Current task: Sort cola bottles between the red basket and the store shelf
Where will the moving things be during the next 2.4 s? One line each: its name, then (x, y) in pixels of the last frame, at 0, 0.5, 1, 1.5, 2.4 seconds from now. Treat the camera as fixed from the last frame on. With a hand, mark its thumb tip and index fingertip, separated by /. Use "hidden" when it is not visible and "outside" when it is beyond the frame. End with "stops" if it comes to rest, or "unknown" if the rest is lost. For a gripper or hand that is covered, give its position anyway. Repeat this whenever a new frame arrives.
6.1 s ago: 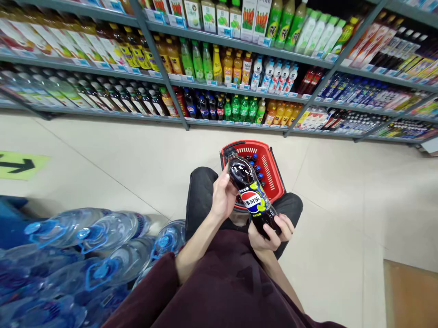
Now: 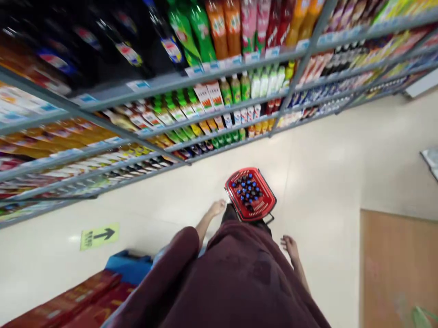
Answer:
left hand: (233, 202)/(231, 200) (250, 233)/(248, 233) (248, 232)/(246, 232) (241, 218)/(239, 218) (243, 201)/(243, 200)
right hand: (282, 234)/(281, 237) (290, 226)/(291, 228) (278, 225)/(279, 226) (267, 217)/(270, 211) (266, 245)/(272, 236)

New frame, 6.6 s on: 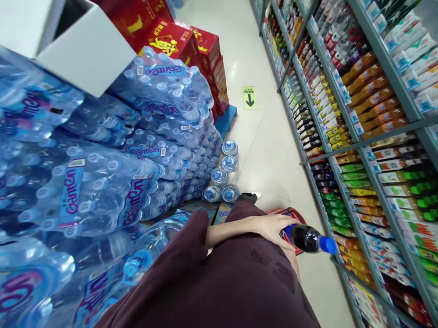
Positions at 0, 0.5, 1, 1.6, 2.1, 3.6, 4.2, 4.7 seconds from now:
blue-capped Pepsi bottle with blue label: (301, 238) (295, 195) (301, 178) (306, 192) (298, 184) (252, 109) (251, 104) (251, 109)
left hand: (294, 255)/(305, 228) (294, 207)/(296, 192) (302, 167)/(305, 173) (311, 182)/(309, 189) (305, 170)/(302, 181) (257, 95)/(263, 110) (258, 83)/(268, 106) (260, 92)/(262, 111)

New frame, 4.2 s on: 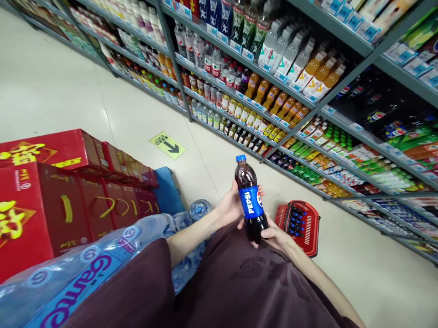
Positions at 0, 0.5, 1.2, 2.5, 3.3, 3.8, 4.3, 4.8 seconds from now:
blue-capped Pepsi bottle with blue label: (250, 200) (251, 201) (255, 211) stops
left hand: (240, 178)/(259, 184) (243, 180)/(257, 192) (246, 182)/(265, 191) stops
right hand: (260, 232)/(245, 216) (251, 237)/(243, 220) (254, 237)/(244, 229) (251, 232)/(244, 223) stops

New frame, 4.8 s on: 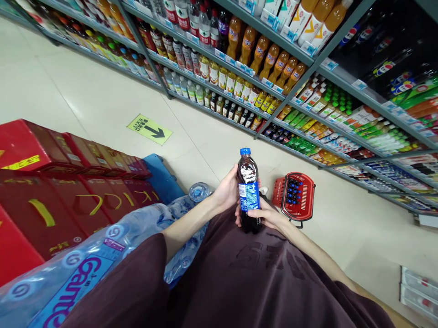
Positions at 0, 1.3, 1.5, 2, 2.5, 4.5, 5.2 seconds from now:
blue-capped Pepsi bottle with blue label: (249, 192) (253, 191) (252, 191) (248, 190) (250, 188) hidden (374, 83)
left hand: (237, 164)/(259, 173) (240, 168)/(251, 169) unknown
right hand: (247, 214)/(239, 204) (259, 201)/(245, 199) (256, 202)/(243, 199) (247, 205)/(244, 192) (244, 207)/(245, 190) unknown

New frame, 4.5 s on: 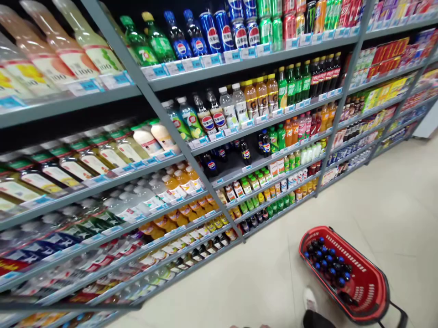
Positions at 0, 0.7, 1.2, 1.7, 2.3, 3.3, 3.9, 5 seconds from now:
blue-capped Pepsi bottle with blue label: hidden (238, 196) (215, 165) (209, 165) (211, 169) (221, 162) hidden hidden

